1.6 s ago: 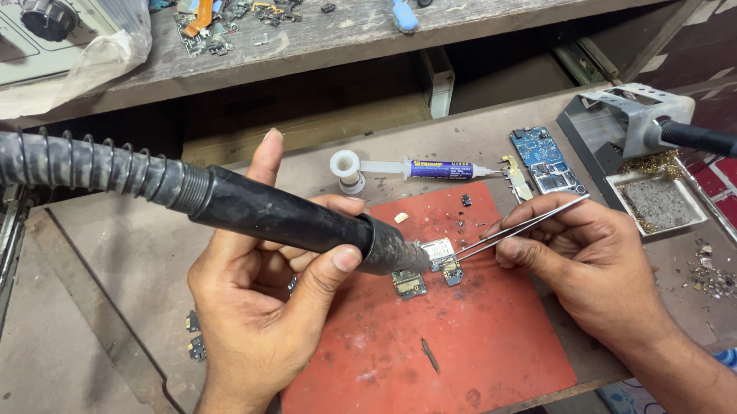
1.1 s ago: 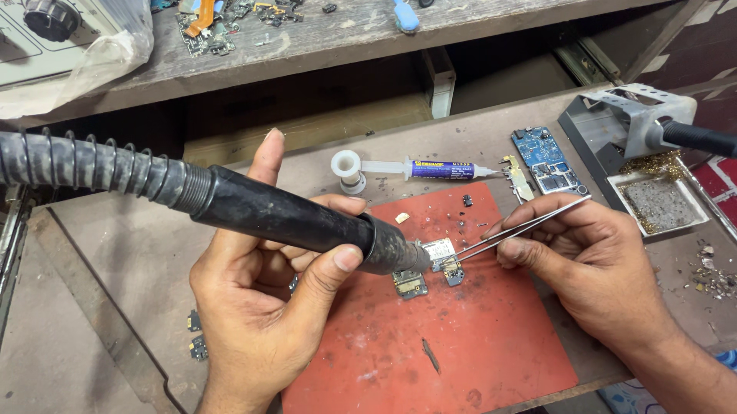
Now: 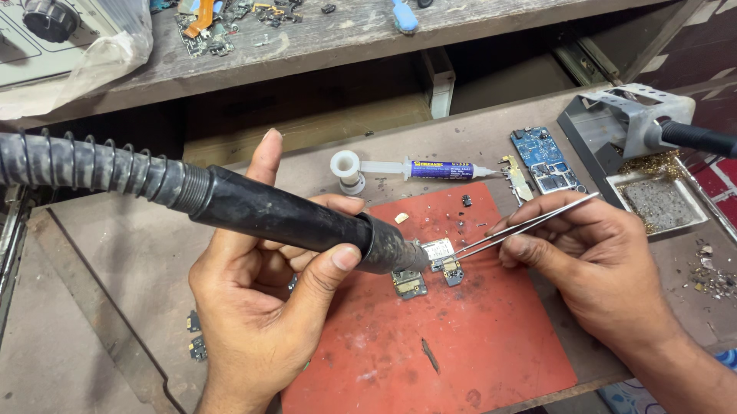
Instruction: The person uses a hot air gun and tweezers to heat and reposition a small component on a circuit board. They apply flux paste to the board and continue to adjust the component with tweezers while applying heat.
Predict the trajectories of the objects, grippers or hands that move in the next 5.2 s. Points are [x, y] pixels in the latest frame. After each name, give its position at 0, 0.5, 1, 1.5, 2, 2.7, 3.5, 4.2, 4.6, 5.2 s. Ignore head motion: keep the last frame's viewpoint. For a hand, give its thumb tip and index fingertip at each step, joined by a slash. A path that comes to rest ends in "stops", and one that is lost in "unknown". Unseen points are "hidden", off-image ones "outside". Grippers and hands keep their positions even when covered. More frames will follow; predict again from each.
black hot air gun: [282, 215] [281, 217] [280, 216] [291, 220] stops
metal tweezers: [525, 227] [571, 208] [590, 200] [538, 224] [538, 232] [540, 231] [539, 236] [543, 232] [543, 231] [538, 238]
left hand: [349, 248]/[269, 147] [349, 249]/[269, 145] [350, 245]/[268, 140] [356, 253]/[283, 147] [363, 257]/[290, 150] [363, 256]/[287, 149] [362, 257]/[292, 151] [363, 255]/[290, 150] [359, 251]/[282, 147] [361, 255]/[289, 151]
right hand: [517, 241]/[514, 220] [563, 222]/[562, 197] [576, 214]/[578, 188] [537, 234]/[531, 212] [528, 249]/[525, 228] [529, 246]/[526, 228] [527, 252]/[525, 233] [531, 249]/[526, 227] [531, 249]/[527, 227] [526, 257]/[523, 236]

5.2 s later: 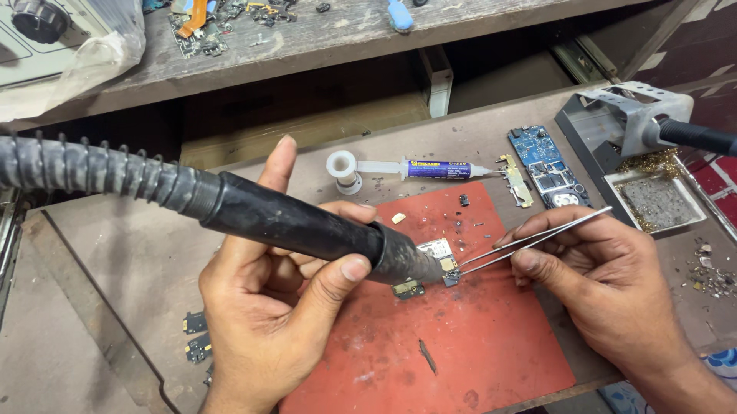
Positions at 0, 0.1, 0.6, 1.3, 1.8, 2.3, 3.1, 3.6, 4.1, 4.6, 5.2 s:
metal tweezers: [536, 238] [535, 238] [533, 241] [562, 227] [560, 229] [541, 233] [566, 227] [557, 228] [532, 236] [530, 239] [545, 233]
right hand: [523, 257]/[521, 236] [524, 257]/[521, 237] [524, 256]/[522, 238] [549, 243]/[552, 220] [543, 246]/[545, 222] [526, 252]/[526, 228] [547, 243]/[551, 221] [543, 244]/[543, 224] [522, 252]/[518, 235] [520, 254]/[517, 239] [533, 250]/[530, 228]

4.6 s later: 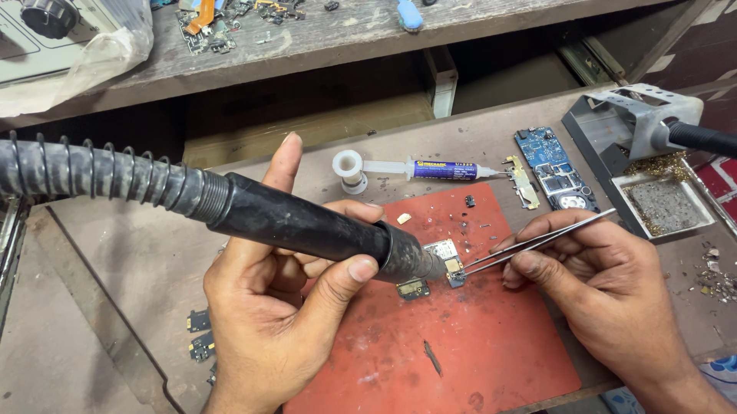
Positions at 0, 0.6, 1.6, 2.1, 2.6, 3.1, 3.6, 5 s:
black hot air gun: [299, 224] [299, 224] [302, 226] [322, 231] [312, 227] [308, 224] stops
metal tweezers: [537, 240] [552, 234] [566, 226] [563, 229] [558, 235] [548, 243] [547, 243] [578, 237]
left hand: [364, 257]/[287, 149] [364, 258]/[287, 149] [369, 259]/[294, 150] [381, 264]/[326, 167] [374, 260]/[299, 150] [371, 259]/[296, 149] stops
right hand: [526, 255]/[524, 240] [539, 251]/[537, 229] [556, 242]/[557, 217] [549, 244]/[551, 221] [545, 252]/[547, 229] [535, 260]/[535, 235] [537, 261]/[535, 234] [560, 251]/[564, 229]

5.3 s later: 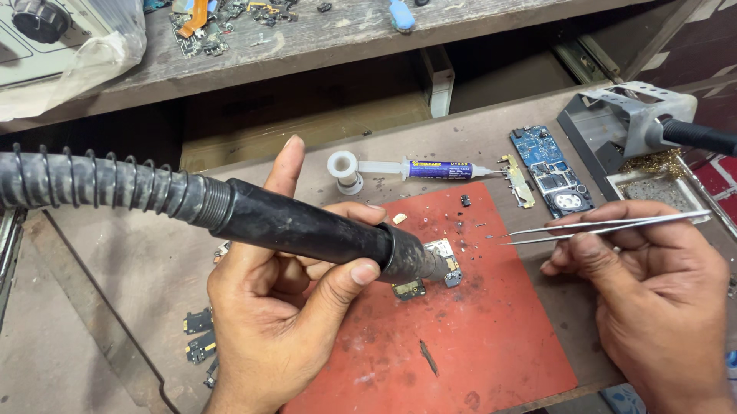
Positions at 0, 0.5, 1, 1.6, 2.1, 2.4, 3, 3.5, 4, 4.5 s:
black hot air gun: [302, 228] [292, 225] stops
metal tweezers: [606, 225] [556, 235] [550, 238] [543, 238] [542, 235] stops
left hand: [367, 262]/[291, 151] [359, 257]/[281, 149] stops
right hand: [584, 232]/[585, 212] [545, 252]/[544, 227] [537, 253]/[535, 229] [533, 256]/[530, 230] [528, 252]/[522, 225] stops

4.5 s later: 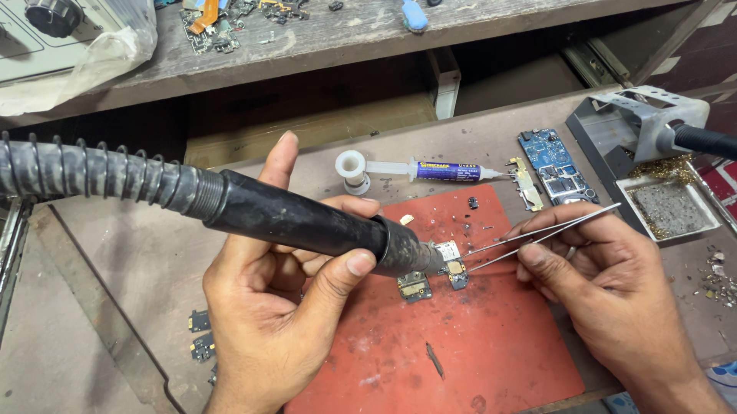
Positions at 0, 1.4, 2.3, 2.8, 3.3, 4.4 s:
black hot air gun: [297, 220] [301, 222] [307, 222] [309, 223] [307, 223] [317, 232]
left hand: [363, 254]/[283, 148] [365, 255]/[289, 149] [370, 257]/[294, 148] [368, 258]/[295, 147] [368, 256]/[294, 147] [378, 264]/[310, 154]

